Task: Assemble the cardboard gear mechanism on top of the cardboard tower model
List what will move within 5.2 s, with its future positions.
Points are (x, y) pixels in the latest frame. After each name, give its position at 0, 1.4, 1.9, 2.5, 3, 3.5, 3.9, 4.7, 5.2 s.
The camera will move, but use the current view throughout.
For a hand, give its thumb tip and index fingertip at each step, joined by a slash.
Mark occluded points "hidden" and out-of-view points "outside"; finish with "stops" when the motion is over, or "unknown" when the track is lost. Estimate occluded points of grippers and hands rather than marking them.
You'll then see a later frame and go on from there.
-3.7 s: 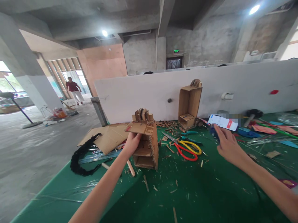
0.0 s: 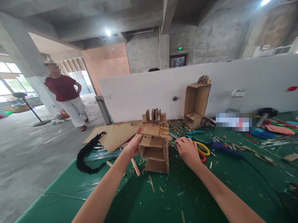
right hand: (176, 144)/(176, 145) (176, 150)/(173, 147) (175, 144)/(175, 144) (176, 145)/(174, 138) (175, 146)/(172, 141) (175, 148)/(173, 149) (177, 144)/(176, 145) (178, 142)/(176, 146) (177, 146)/(175, 138)

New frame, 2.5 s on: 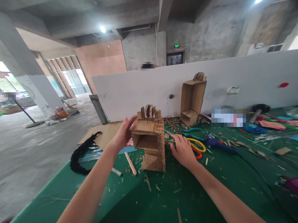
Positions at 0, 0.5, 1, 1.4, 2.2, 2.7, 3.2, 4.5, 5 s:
left hand: (128, 115)/(141, 115) (143, 124)/(143, 109) (143, 124)/(143, 109) (143, 126)/(143, 110) (143, 127)/(144, 110) (142, 127)/(142, 105) (143, 126)/(142, 105) (143, 125)/(142, 107) (137, 122)/(137, 109)
right hand: (173, 143)/(171, 136) (172, 144)/(168, 139) (171, 146)/(169, 147) (174, 141)/(173, 143) (175, 140)/(173, 144) (173, 144)/(172, 136) (175, 140)/(174, 138) (177, 144)/(174, 141) (179, 137)/(177, 136)

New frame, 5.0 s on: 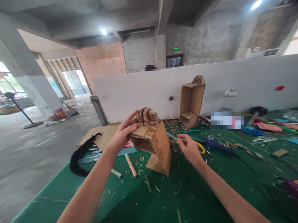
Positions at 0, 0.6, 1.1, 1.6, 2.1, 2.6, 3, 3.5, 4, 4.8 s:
cardboard tower model with pulley, black string and crank: (153, 143) (148, 147) (145, 152) (146, 148) (147, 153) (151, 156) stops
left hand: (138, 124)/(138, 111) (130, 126)/(134, 121) (127, 126)/(136, 115) (127, 127)/(132, 117) (127, 128)/(135, 119) (132, 131)/(141, 124) (133, 130)/(143, 121) (136, 129)/(144, 122) stops
right hand: (179, 138)/(177, 138) (184, 154)/(185, 156) (183, 156)/(183, 158) (182, 154)/(186, 161) (187, 152)/(184, 153) (167, 148)/(166, 148) (165, 144)/(167, 147) (167, 132)/(165, 136) (169, 144)/(165, 135) (181, 153)/(171, 156)

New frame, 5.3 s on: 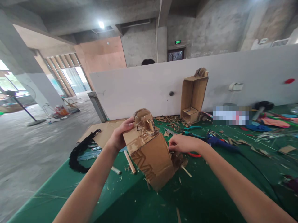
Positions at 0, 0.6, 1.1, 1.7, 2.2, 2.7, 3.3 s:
cardboard tower model with pulley, black string and crank: (149, 153) (150, 153) (150, 153) (156, 140) (154, 139) (150, 135) (148, 137)
left hand: (133, 125)/(143, 119) (134, 125)/(144, 117) (134, 125)/(144, 118) (143, 136)/(137, 112) (149, 138)/(146, 121) unknown
right hand: (169, 149)/(174, 153) (167, 149)/(173, 153) (168, 147)/(176, 151) (171, 121)/(165, 117) (159, 142)/(161, 117) (158, 134)/(160, 115) (166, 144)/(161, 124)

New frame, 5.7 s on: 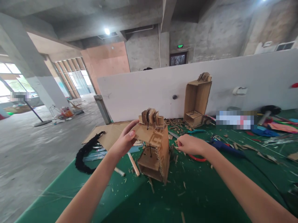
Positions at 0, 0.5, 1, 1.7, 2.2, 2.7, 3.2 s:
left hand: (135, 131)/(139, 122) (134, 131)/(139, 122) (132, 130)/(139, 121) (127, 133)/(137, 123) (129, 133)/(139, 122) (131, 132)/(139, 123) (132, 133)/(140, 123)
right hand: (180, 149)/(183, 153) (180, 155)/(184, 154) (181, 159)/(184, 160) (185, 162)/(189, 168) (185, 159)/(193, 161) (187, 157)/(188, 155) (187, 158)/(190, 162)

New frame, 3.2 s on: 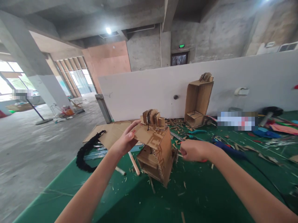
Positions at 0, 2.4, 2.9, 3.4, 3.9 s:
right hand: (188, 158)/(191, 162) (183, 152)/(184, 154) (181, 150)/(187, 155) (180, 144)/(183, 148) (181, 146)/(185, 150)

